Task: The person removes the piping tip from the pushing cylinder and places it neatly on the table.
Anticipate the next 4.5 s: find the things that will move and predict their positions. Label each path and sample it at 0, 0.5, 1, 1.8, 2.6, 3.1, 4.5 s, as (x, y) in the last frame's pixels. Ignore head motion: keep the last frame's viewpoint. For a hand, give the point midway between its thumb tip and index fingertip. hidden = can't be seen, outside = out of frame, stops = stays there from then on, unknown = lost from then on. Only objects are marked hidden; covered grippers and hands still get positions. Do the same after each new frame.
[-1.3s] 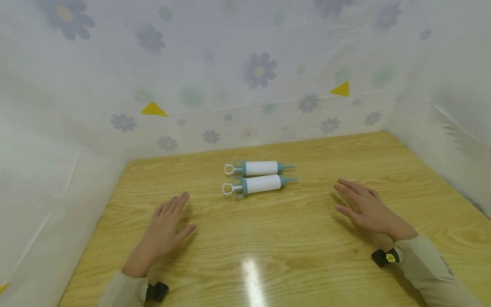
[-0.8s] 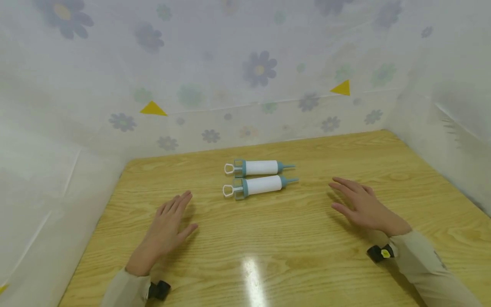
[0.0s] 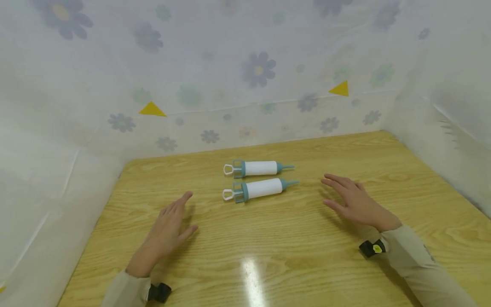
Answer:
left hand: (196, 210) (199, 208) (202, 207) (207, 205) (217, 201) (220, 201) (232, 197)
right hand: (325, 191) (323, 190) (323, 190) (316, 188) (309, 187) (308, 187) (302, 188)

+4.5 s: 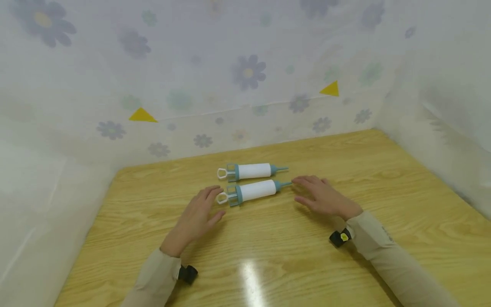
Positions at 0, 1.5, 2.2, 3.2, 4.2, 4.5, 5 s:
left hand: (226, 201) (238, 195) (241, 192) (243, 197) (244, 201) stops
right hand: (296, 189) (286, 188) (282, 186) (277, 190) (275, 193) stops

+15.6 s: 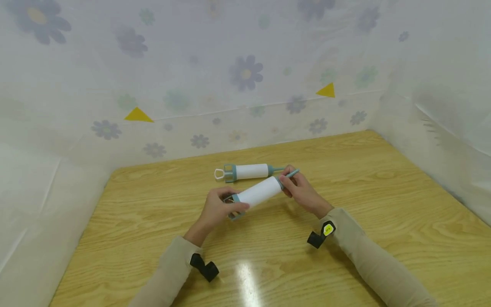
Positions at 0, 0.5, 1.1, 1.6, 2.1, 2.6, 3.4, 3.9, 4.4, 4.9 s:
white icing syringe cylinder with plunger: (255, 194) (254, 193) (254, 194) (254, 195) (256, 196) (256, 194) (250, 194) (248, 199) (247, 203) (241, 207)
left hand: (249, 201) (249, 200) (250, 200) (247, 201) (249, 201) (249, 201) (244, 199) (240, 203) (239, 207) (240, 199)

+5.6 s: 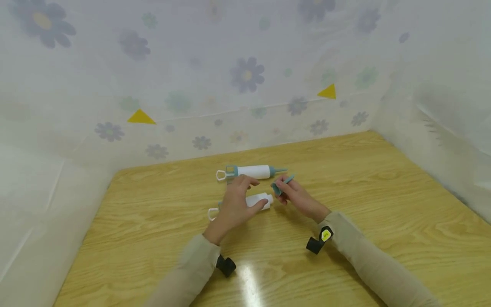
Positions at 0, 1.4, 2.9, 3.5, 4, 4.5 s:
long teal piping tip: (288, 180) (283, 181) (269, 188) (269, 187) (276, 189) (281, 194)
teal screw ring: (277, 189) (277, 185) (278, 187) (276, 182) (286, 178) (289, 180)
left hand: (265, 192) (281, 186) (281, 186) (273, 186) (277, 192) (282, 197)
right hand: (278, 185) (283, 179) (277, 183) (279, 181) (287, 175) (292, 179)

